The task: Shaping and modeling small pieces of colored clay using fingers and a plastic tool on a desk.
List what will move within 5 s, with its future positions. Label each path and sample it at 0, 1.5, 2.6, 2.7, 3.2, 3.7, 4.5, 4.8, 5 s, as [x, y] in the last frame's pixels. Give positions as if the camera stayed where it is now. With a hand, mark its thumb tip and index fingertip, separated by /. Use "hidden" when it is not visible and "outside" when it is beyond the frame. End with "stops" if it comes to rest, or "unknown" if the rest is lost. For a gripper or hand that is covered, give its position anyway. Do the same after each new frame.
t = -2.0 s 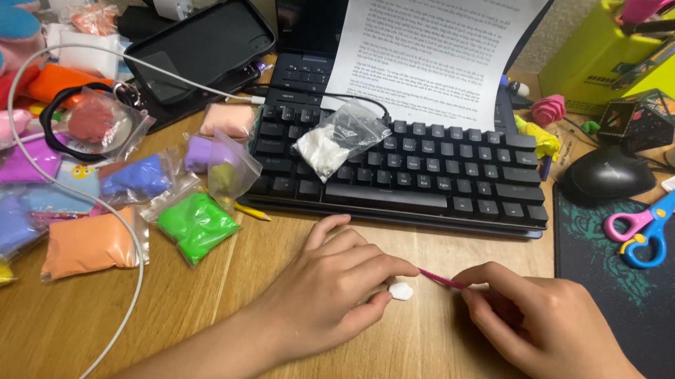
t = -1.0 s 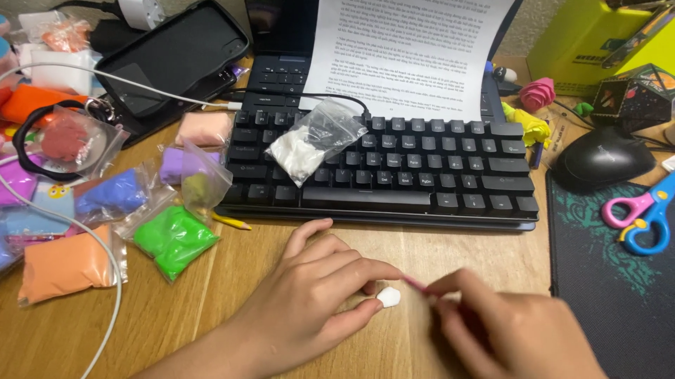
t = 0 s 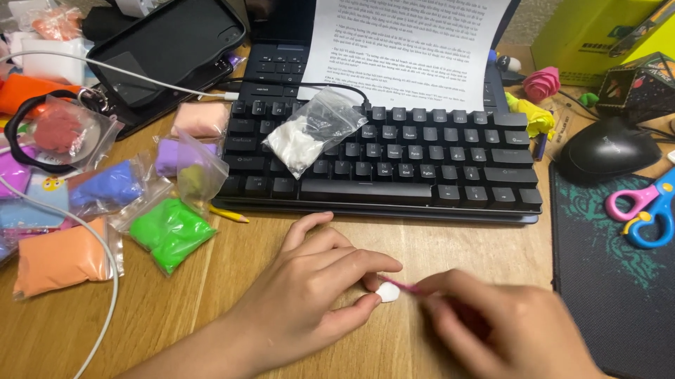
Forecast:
small flat white clay piece: [387, 292] [387, 291] [385, 291] [390, 296] [387, 285] [389, 301] [387, 300] [388, 282] [403, 297]
pink plastic clay knife: [420, 292] [434, 308] [448, 301] [446, 309] [450, 297] [464, 273] [496, 286] [462, 311] [459, 312]
left hand: [376, 293]/[394, 270] [379, 297]/[393, 271] [380, 297]/[390, 276] [383, 296]/[388, 294] [381, 296]/[385, 296] [374, 301]/[380, 299] [388, 313]/[390, 291] [387, 296]/[397, 270] [398, 311]/[402, 299]
right hand: [437, 311]/[417, 295] [451, 321]/[435, 311] [460, 313]/[441, 303] [455, 322]/[434, 308] [459, 310]/[442, 298] [465, 272]/[442, 263] [461, 292]/[465, 288] [439, 320]/[448, 310] [436, 317]/[442, 309]

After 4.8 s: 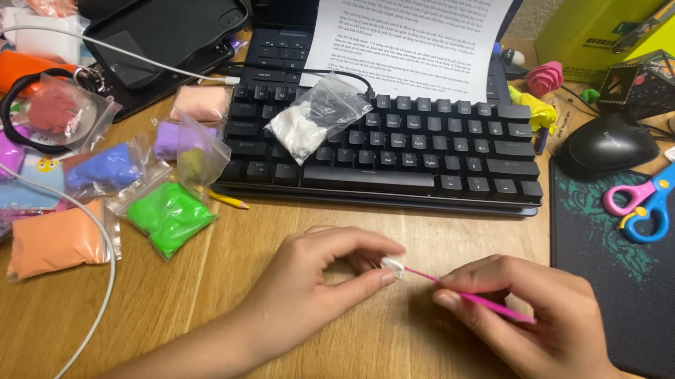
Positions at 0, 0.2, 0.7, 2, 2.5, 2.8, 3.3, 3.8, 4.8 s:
small flat white clay piece: [392, 266] [407, 281] [366, 295] [377, 294] [378, 288] [377, 288] [394, 286] [405, 299] [407, 302]
pink plastic clay knife: [464, 296] [462, 296] [496, 279] [496, 263] [432, 286] [404, 296] [439, 272] [464, 262] [465, 268]
left hand: [391, 279]/[401, 254] [401, 294]/[406, 282] [349, 294]/[386, 272] [376, 305]/[380, 288] [379, 299]/[375, 281] [377, 298]/[374, 280] [387, 292]/[386, 283] [406, 310]/[404, 295] [408, 312]/[406, 294]
right hand: [441, 304]/[450, 294] [439, 301]/[445, 293] [474, 279]/[478, 276] [496, 256]/[456, 249] [443, 303]/[418, 272] [433, 323]/[407, 304] [457, 295]/[415, 282] [423, 305]/[423, 288] [424, 301]/[423, 298]

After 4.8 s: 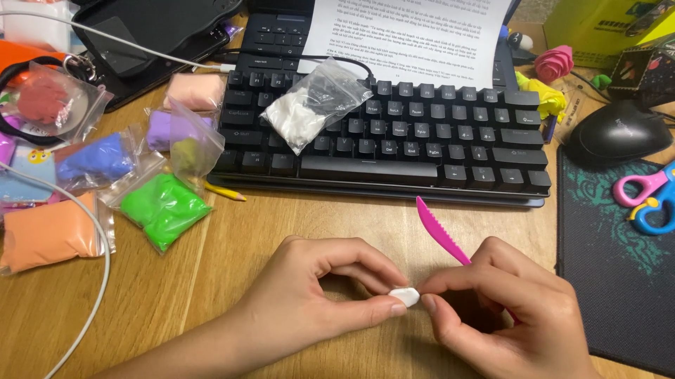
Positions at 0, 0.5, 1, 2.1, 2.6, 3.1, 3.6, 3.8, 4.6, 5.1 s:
small flat white clay piece: [405, 297] [406, 298] [392, 295] [369, 270] [371, 274] [369, 273] [372, 272] [374, 272] [390, 271] [382, 273]
pink plastic clay knife: [466, 262] [463, 257] [481, 233] [389, 273] [453, 274] [419, 278] [452, 279] [442, 282] [443, 279] [461, 313]
left hand: [406, 308]/[404, 290] [405, 308]/[405, 290] [393, 307]/[399, 291] [371, 277]/[368, 266] [362, 282]/[377, 266] [365, 280]/[366, 264] [355, 272]/[369, 265] [360, 272]/[357, 257] [379, 289]/[372, 265] [373, 265]/[374, 259]
right hand: [423, 296]/[422, 293] [429, 293]/[428, 298] [459, 269]/[445, 267] [436, 331]/[397, 273] [470, 293]/[420, 244] [451, 314]/[404, 265] [476, 301]/[416, 246] [462, 307]/[406, 257] [459, 297]/[412, 252] [480, 323]/[425, 291]

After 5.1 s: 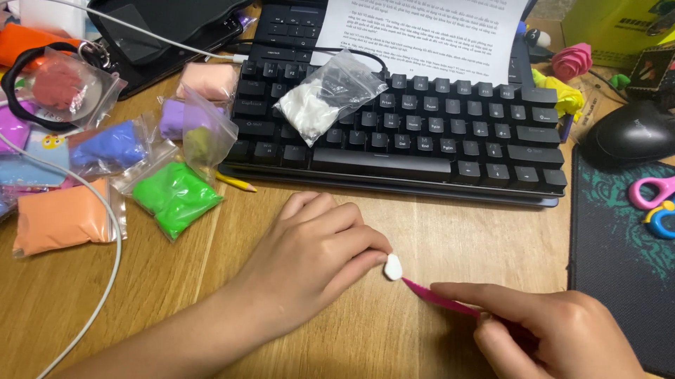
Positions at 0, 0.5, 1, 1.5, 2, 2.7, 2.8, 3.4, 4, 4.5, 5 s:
pink plastic clay knife: [469, 311] [463, 281] [440, 291] [469, 278] [446, 290] [463, 278] [466, 274] [457, 260] [462, 237] [463, 233] [438, 259]
left hand: [383, 259]/[384, 253] [398, 279]/[383, 253] [393, 273]/[384, 257] [380, 275]/[386, 242] [380, 269]/[378, 257] [383, 271]/[383, 253] [381, 272]/[377, 259] [388, 265]/[386, 252] [389, 276]/[377, 256] [386, 283]/[397, 252] [374, 250]/[363, 251]
right hand: [489, 321]/[433, 288] [483, 304]/[433, 256] [458, 312]/[418, 260] [489, 299]/[437, 250] [464, 314]/[420, 262] [480, 296]/[436, 250] [479, 291]/[441, 248] [479, 280]/[453, 258] [465, 246]/[462, 235] [463, 240]/[467, 239] [439, 265]/[425, 266]

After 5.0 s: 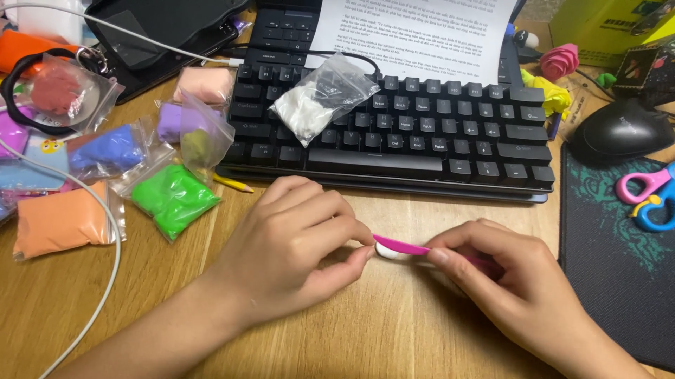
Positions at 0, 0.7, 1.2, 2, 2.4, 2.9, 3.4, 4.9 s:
left hand: [372, 244]/[362, 245] [373, 240]/[366, 233] [374, 237]/[372, 235] [376, 242]/[366, 243] [375, 242]/[367, 243] [378, 247]/[368, 251] [375, 237]/[368, 240] [371, 238]/[362, 241]
right hand: [436, 258]/[422, 260] [413, 247]/[412, 235] [424, 238]/[423, 253] [419, 243]/[421, 255] [417, 246]/[428, 249] [415, 254]/[429, 252] [412, 242]/[423, 244] [405, 243]/[420, 249]

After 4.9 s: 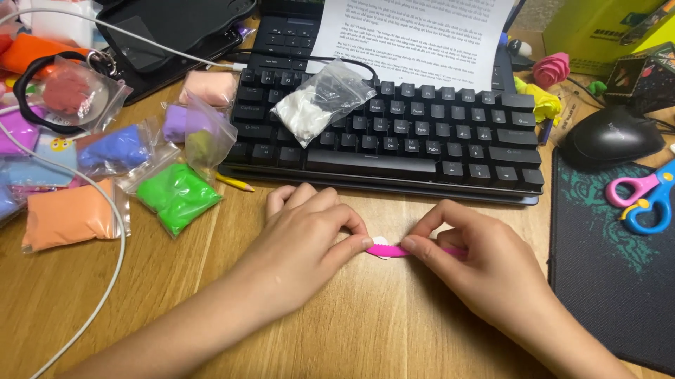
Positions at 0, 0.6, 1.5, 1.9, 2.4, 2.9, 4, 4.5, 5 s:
small flat white clay piece: [381, 247] [381, 247] [381, 247] [381, 243] [388, 247] [377, 271] stops
pink plastic clay knife: [422, 251] [430, 232] [443, 221] [547, 162] [613, 165] [607, 182] stops
left hand: [370, 240]/[362, 244] [366, 233]/[355, 229] [357, 239]/[367, 219] [374, 251]/[384, 228] [381, 260]/[378, 240] [345, 267]/[362, 257] [389, 346]/[418, 240] [62, 72]/outside outside
right hand: [403, 245]/[418, 251] [426, 213]/[436, 228] [443, 202]/[437, 215] [558, 178]/[547, 170] [643, 163]/[640, 154] [620, 158]/[639, 134] [449, 230]/[441, 218] [401, 238]/[390, 232] [423, 241]/[409, 239]

